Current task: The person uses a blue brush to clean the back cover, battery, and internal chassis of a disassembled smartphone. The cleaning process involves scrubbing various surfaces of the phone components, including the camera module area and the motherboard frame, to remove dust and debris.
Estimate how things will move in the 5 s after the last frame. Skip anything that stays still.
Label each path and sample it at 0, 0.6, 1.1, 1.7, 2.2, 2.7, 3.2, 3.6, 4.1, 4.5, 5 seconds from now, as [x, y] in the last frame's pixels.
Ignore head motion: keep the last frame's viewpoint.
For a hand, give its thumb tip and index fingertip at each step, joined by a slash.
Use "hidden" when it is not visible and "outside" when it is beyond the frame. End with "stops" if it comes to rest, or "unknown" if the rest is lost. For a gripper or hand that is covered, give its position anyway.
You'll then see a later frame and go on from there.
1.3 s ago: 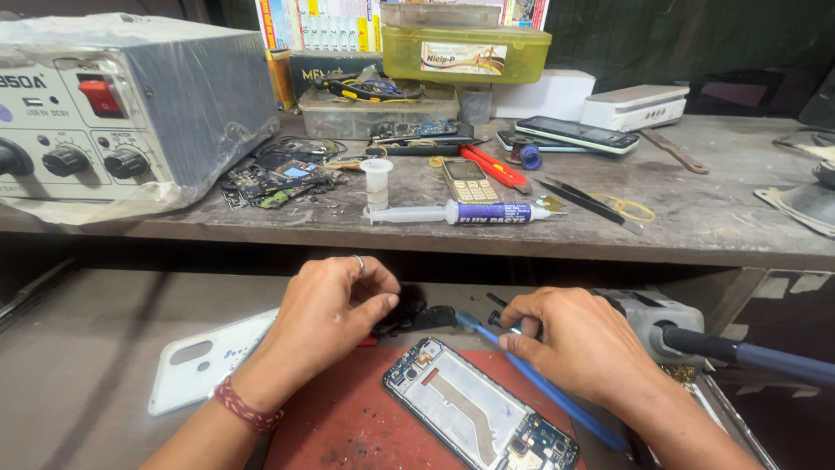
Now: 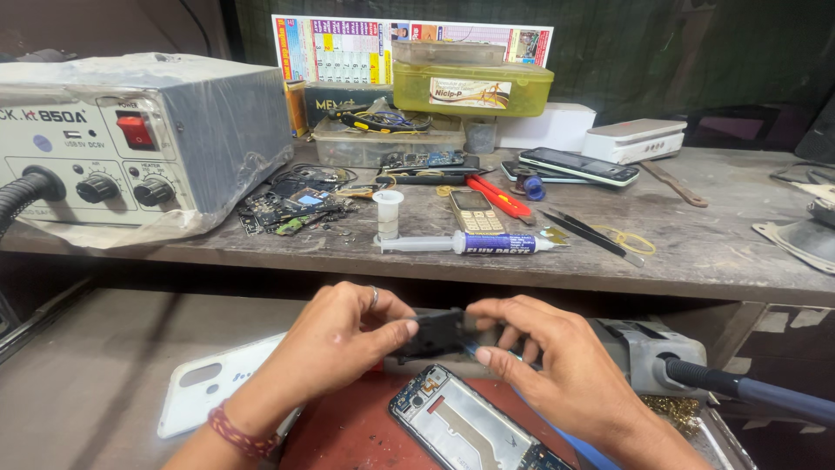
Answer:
black plastic motherboard cover: [432, 334] [456, 334] [435, 337] [411, 338] [417, 355] [421, 358] stops
blue cleaning brush: [558, 430] [558, 430] [542, 406] [542, 372] [514, 357] [510, 343] [496, 354] [502, 343] [491, 363] [493, 363] [501, 349]
left hand: [408, 331]/[407, 329] [444, 322]/[450, 301] [409, 308]/[460, 298] [391, 277]/[453, 318] [402, 283]/[467, 338] [403, 290]/[469, 339] [405, 295]/[469, 333] [408, 297]/[469, 338] [410, 297]/[471, 337] [413, 298]/[472, 344] [408, 295]/[465, 342]
right hand: [488, 359]/[472, 310] [476, 358]/[484, 349] [510, 380]/[514, 369] [528, 363]/[534, 360] [482, 369]/[481, 350] [477, 349]/[477, 337] [466, 373]/[463, 344] [471, 355]/[471, 331] [463, 379]/[456, 355] [464, 379]/[457, 354] [472, 359]/[469, 335]

